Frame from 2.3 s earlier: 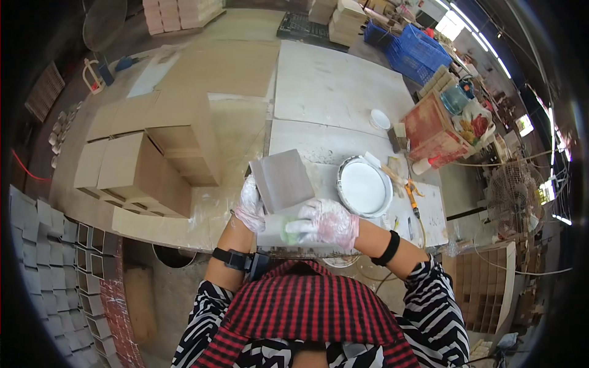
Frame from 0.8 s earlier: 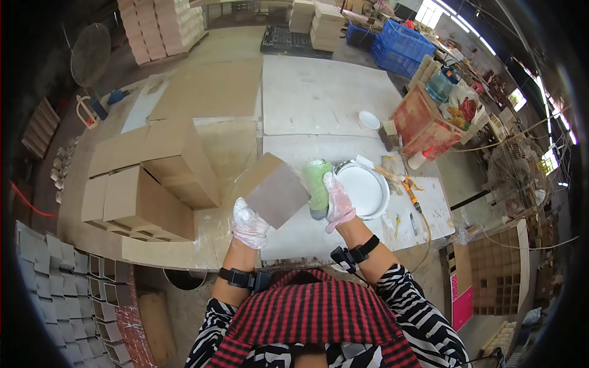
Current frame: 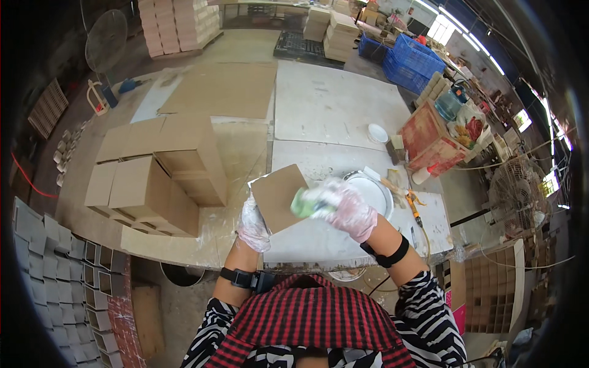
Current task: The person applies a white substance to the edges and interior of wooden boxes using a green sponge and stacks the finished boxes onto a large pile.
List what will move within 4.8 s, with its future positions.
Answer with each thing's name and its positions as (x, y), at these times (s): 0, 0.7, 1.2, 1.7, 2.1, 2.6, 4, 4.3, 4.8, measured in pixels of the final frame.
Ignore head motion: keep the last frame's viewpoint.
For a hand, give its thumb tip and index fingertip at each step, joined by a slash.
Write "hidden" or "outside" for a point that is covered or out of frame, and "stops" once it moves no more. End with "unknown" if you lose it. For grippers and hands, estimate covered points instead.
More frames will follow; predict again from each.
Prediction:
green sponge: (306, 203) (280, 180) (270, 178) (267, 186) (290, 215) (304, 223) (282, 234) (276, 172) (277, 163)
open square wooden box: (280, 198) (295, 207) (293, 211) (287, 208) (273, 197) (274, 204) (282, 206) (294, 212) (294, 212)
left hand: (256, 184)/(276, 178) (274, 186)/(293, 186) (276, 187)/(293, 184) (260, 180)/(283, 181) (245, 179)/(273, 176) (243, 185)/(273, 180) (254, 186)/(285, 184) (277, 194)/(292, 193) (282, 199)/(296, 195)
right hand: (313, 217)/(306, 202) (287, 194)/(282, 185) (277, 186)/(270, 177) (276, 200)/(266, 195) (299, 228)/(291, 215) (314, 230)/(304, 222) (289, 240)/(278, 230) (285, 191)/(280, 180) (286, 174)/(273, 165)

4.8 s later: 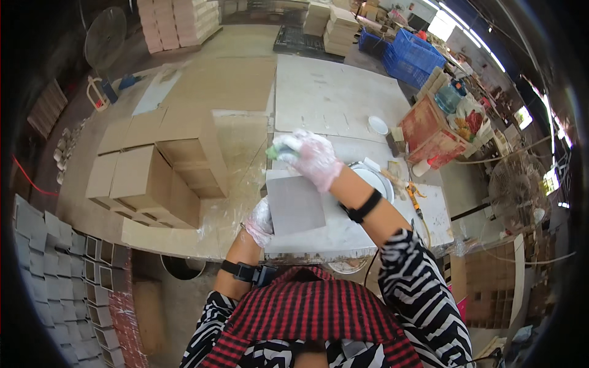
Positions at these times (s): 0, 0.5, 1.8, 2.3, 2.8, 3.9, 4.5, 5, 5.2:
green sponge: (278, 151) (317, 152) (292, 214) (279, 233) (281, 240) (299, 228) (325, 188) (319, 197) (315, 198)
open square wooden box: (294, 201) (296, 198) (280, 194) (278, 192) (278, 193) (268, 191) (275, 201) (272, 197) (272, 190)
left hand: (283, 188)/(297, 184) (279, 188)/(289, 181) (266, 183)/(285, 179) (263, 176)/(284, 176) (260, 178)/(279, 176) (247, 177)/(264, 173) (285, 210)/(285, 189) (259, 190)/(273, 180) (252, 188)/(264, 175)
right hand: (286, 162)/(274, 153) (314, 143)/(314, 136) (303, 217)/(294, 212) (290, 242)/(278, 229) (292, 243)/(279, 235) (304, 233)/(294, 224) (338, 172)/(319, 169) (332, 180)/(315, 174) (328, 182)/(309, 179)

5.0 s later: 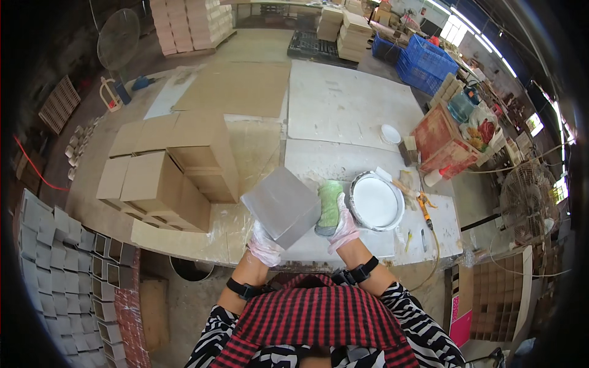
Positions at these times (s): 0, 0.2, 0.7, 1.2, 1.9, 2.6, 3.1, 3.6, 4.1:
green sponge: (329, 206) (324, 207) (331, 202) (297, 226) (275, 215) (278, 255) (276, 245) (327, 199) (311, 192)
open square wooden box: (281, 206) (282, 199) (276, 203) (285, 204) (299, 221) (285, 205) (281, 201) (266, 204) (266, 225)
left hand: (268, 199)/(282, 189) (262, 196)/(274, 184) (248, 186)/(271, 177) (259, 189)/(287, 186) (282, 203)/(296, 195) (258, 184)/(287, 183) (255, 188)/(285, 184) (283, 213)/(275, 190) (275, 229)/(272, 203)
right hand: (342, 190)/(325, 183) (338, 192)/(319, 188) (344, 186)/(325, 178) (306, 237)/(294, 221) (284, 221)/(275, 206) (287, 264)/(276, 249) (283, 252)/(276, 234) (338, 185)/(327, 177) (324, 176)/(305, 173)

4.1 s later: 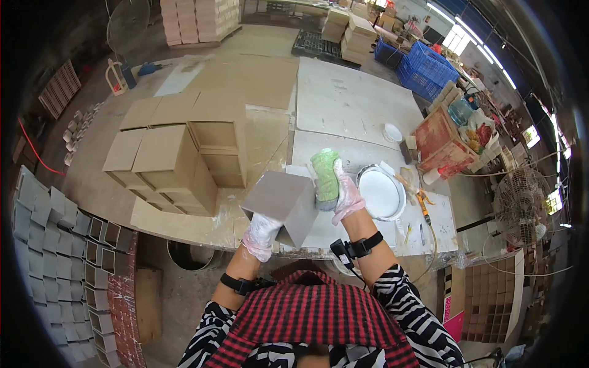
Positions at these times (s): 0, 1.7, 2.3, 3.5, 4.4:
green sponge: (325, 177) (289, 213) (222, 298) (179, 274) (269, 259)
open square wooden box: (281, 206) (277, 265) (216, 292) (118, 282) (111, 285)
left hand: (290, 209)/(287, 185) (262, 265)/(270, 248) (199, 291)/(207, 274) (108, 277)/(116, 276) (172, 144)/(176, 126)
right hand: (339, 161)/(319, 158) (289, 204)/(281, 195) (223, 292)/(208, 283) (175, 268)/(175, 262) (268, 253)/(273, 244)

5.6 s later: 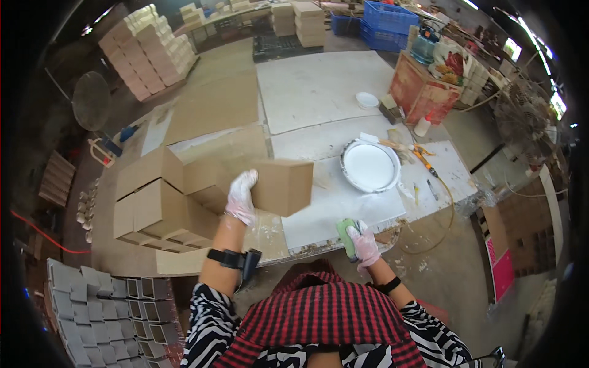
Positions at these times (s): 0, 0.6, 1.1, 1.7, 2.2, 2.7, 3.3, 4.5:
green sponge: (348, 236) (313, 197) (318, 210) (309, 223) (294, 224) (306, 215) (299, 221) (317, 189)
open square wooden box: (280, 187) (313, 213) (319, 214) (319, 218) (322, 219) (320, 212) stops
left hand: (254, 171)/(260, 170) (285, 202)/(297, 208) (291, 201)/(294, 210) (288, 201)/(293, 213) (287, 205)/(295, 217) (287, 202)/(291, 213) stops
right hand: (349, 229)/(352, 222) (311, 198)/(317, 190) (311, 215)/(312, 211) (307, 223)/(306, 219) (294, 223)/(292, 215) (301, 220)/(300, 216) (291, 221)/(297, 219) (314, 192)/(321, 186)

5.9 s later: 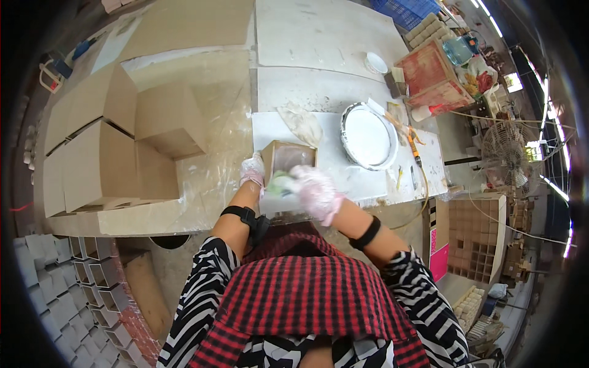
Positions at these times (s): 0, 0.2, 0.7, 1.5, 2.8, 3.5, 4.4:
green sponge: (281, 186) (310, 192) (281, 132) (309, 148) (286, 154) (280, 159) (288, 185)
right hand: (292, 194)/(282, 186) (313, 201)/(305, 194) (282, 137)/(281, 128) (308, 152)/(303, 144) (293, 153)/(286, 143) (284, 165)/(280, 150) (301, 184)/(287, 181)

